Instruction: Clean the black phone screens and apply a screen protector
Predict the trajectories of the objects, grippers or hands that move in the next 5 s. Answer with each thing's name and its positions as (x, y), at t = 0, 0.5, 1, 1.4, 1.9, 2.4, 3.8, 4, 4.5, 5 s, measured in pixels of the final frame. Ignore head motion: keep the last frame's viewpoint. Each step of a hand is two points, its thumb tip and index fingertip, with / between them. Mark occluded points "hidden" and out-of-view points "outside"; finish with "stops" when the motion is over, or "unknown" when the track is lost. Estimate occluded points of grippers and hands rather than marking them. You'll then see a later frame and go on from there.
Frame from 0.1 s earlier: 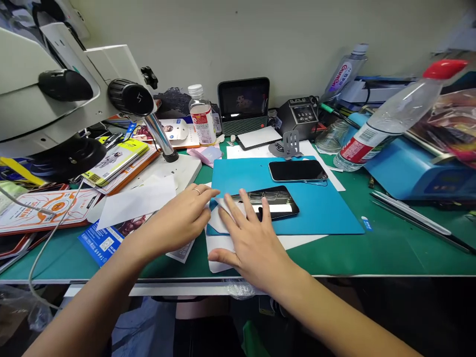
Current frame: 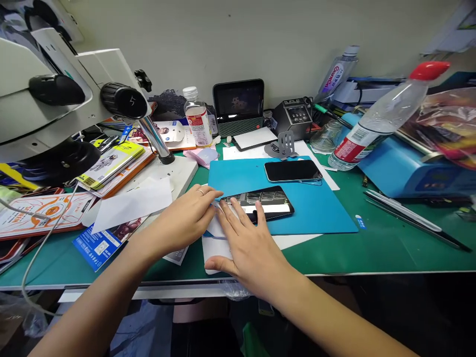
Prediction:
black phone with photo wallpaper: (258, 205) (258, 205) (258, 205) (266, 210) (275, 205) (268, 188) (265, 181) stops
white cleaning wipe: (216, 222) (271, 210) (222, 210) (275, 206) (309, 181) (290, 178) (293, 177) (292, 175) hidden hidden
left hand: (213, 204)/(223, 195) (207, 221)/(213, 197) (206, 212)/(215, 196) (259, 215)/(254, 196) (267, 220)/(266, 182) (265, 212)/(256, 177) (254, 176)/(261, 176) (254, 176)/(263, 175) (252, 179)/(259, 179) (252, 179)/(259, 178)
right hand: (204, 260)/(216, 210) (263, 238)/(271, 199) (204, 248)/(220, 200) (267, 228)/(275, 195) (319, 182)/(300, 173) (288, 160)/(279, 174) (283, 166)/(278, 166) (283, 163)/(278, 165) (285, 164)/(276, 162) (283, 166)/(274, 162)

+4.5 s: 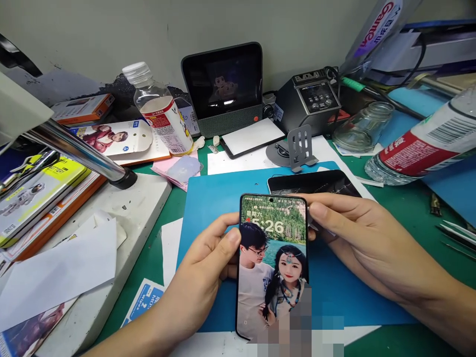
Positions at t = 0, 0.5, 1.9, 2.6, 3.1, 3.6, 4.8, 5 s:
black phone with photo wallpaper: (273, 267) (268, 268) (251, 280) (240, 276) (246, 290) (237, 276) (252, 291) (252, 292)
left hand: (242, 227)/(256, 220) (242, 228)/(256, 219) (231, 223)/(242, 217) (226, 217)/(235, 212) (233, 233)/(233, 230) (231, 223)/(229, 219) (234, 223)/(236, 222) (233, 223)/(234, 228)
right hand: (305, 205)/(285, 193) (300, 206)/(282, 191) (282, 236)/(265, 197) (280, 231)/(265, 225) (287, 250)/(269, 230) (278, 230)/(276, 235) (281, 238)/(277, 243) (281, 237)/(278, 242)

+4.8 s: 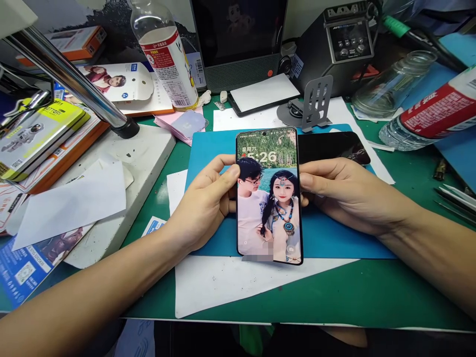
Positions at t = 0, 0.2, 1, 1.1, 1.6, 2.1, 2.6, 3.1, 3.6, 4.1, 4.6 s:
black phone with photo wallpaper: (269, 194) (270, 194) (254, 192) (253, 192) (251, 193) (249, 192) (249, 193) (257, 222) (244, 197) (233, 195) (226, 220)
white cleaning wipe: hidden hidden (279, 184) (275, 191) (265, 209) (255, 232) (264, 234) (263, 243) (261, 253) (240, 220) (229, 174)
left hand: (245, 164)/(247, 164) (244, 164)/(245, 169) (230, 163)/(238, 162) (229, 162)/(237, 162) (231, 163)/(235, 164) (231, 169)/(235, 163) (234, 171)/(233, 165) (220, 148)/(240, 164) (229, 172)/(236, 170) (241, 156)/(236, 152) (230, 233)/(208, 180)
right hand: (292, 176)/(285, 186) (293, 175)/(287, 184) (301, 192)/(279, 182) (296, 203)/(272, 193) (284, 285)/(259, 209) (270, 307)/(238, 235) (254, 317)/(259, 223) (191, 206)/(218, 151) (234, 331)/(256, 226) (199, 299)/(224, 200) (209, 216)/(227, 161)

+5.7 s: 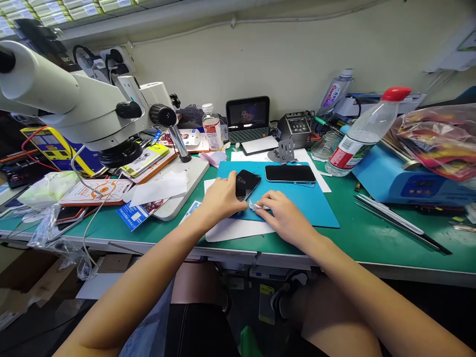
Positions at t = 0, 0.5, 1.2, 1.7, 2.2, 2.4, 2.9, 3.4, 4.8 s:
black phone with photo wallpaper: (244, 186) (232, 191) (225, 192) (234, 187) (240, 186) (243, 186) (244, 176) (238, 188) (238, 188)
white cleaning wipe: (254, 205) (236, 182) (237, 174) (227, 195) (240, 183) (248, 185) (244, 172) (241, 178) (245, 174)
left hand: (243, 202)/(236, 178) (234, 203)/(232, 168) (227, 210)/(218, 174) (214, 205)/(218, 180) (241, 197)/(237, 178) (242, 196)/(238, 174) (247, 182)/(237, 169) (234, 181)/(228, 176) (224, 185)/(226, 183)
right hand: (257, 208)/(256, 211) (238, 186)/(238, 184) (223, 194)/(229, 180) (224, 220)/(226, 197) (246, 188)/(243, 192) (252, 191)/(247, 194) (253, 174)/(246, 177) (250, 179)/(241, 181) (245, 185)/(245, 175)

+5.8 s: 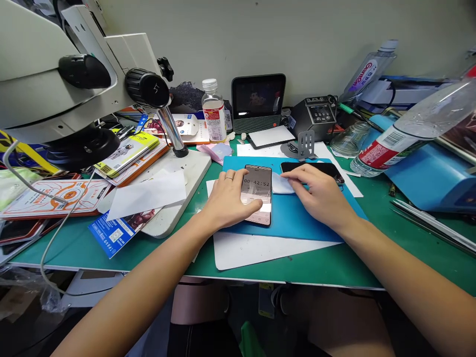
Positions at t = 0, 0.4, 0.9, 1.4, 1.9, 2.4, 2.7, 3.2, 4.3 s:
black phone with photo wallpaper: (256, 195) (255, 195) (255, 196) (255, 195) (255, 195) (255, 195) (254, 195) (256, 195) (252, 178)
white cleaning wipe: (282, 182) (283, 180) (294, 201) (294, 207) (294, 207) (295, 205) (295, 187) (298, 180) (268, 180)
left hand: (258, 200)/(249, 173) (245, 188)/(247, 175) (242, 184)/(249, 171) (245, 183)/(252, 169) (246, 183)/(255, 169) (243, 182)/(250, 166) (235, 179)/(242, 168) (267, 199)/(245, 167) (242, 199)/(240, 160)
right hand: (289, 178)/(276, 177) (292, 171)/(284, 170) (289, 183)/(276, 184) (282, 186)/(268, 182) (284, 188)/(269, 189) (286, 185)/(272, 178) (294, 180)/(284, 161) (295, 169)/(301, 158) (275, 186)/(264, 180)

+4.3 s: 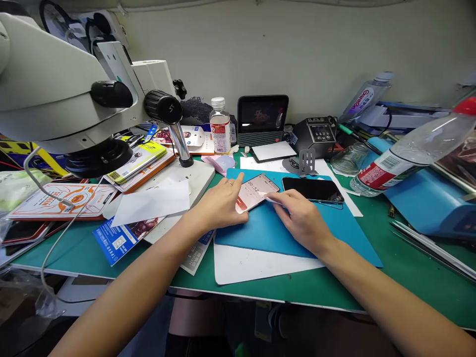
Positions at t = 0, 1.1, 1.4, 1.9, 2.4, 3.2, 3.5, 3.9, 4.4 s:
black phone with photo wallpaper: (253, 192) (240, 177) (243, 170) (243, 169) (240, 171) stops
black phone with silver edge: (312, 190) (312, 190) (312, 190) (312, 190) (313, 195) (287, 227) stops
white cleaning wipe: (269, 196) (332, 223) (335, 224) (333, 223) (337, 223) (278, 223) (253, 215) (267, 211) (302, 226)
left hand: (243, 213)/(243, 174) (241, 190)/(247, 159) (243, 184)/(248, 156) (251, 184)/(254, 153) (301, 206)/(307, 176) (265, 217)/(276, 193) (248, 195)/(261, 187) (247, 191)/(260, 189) (247, 191)/(258, 192)
right hand: (276, 203)/(265, 196) (346, 222)/(334, 215) (346, 223)/(334, 216) (346, 223)/(332, 216) (351, 221)/(337, 215) (287, 242)/(279, 223) (240, 262)/(255, 216) (244, 250)/(263, 211) (290, 272)/(297, 227)

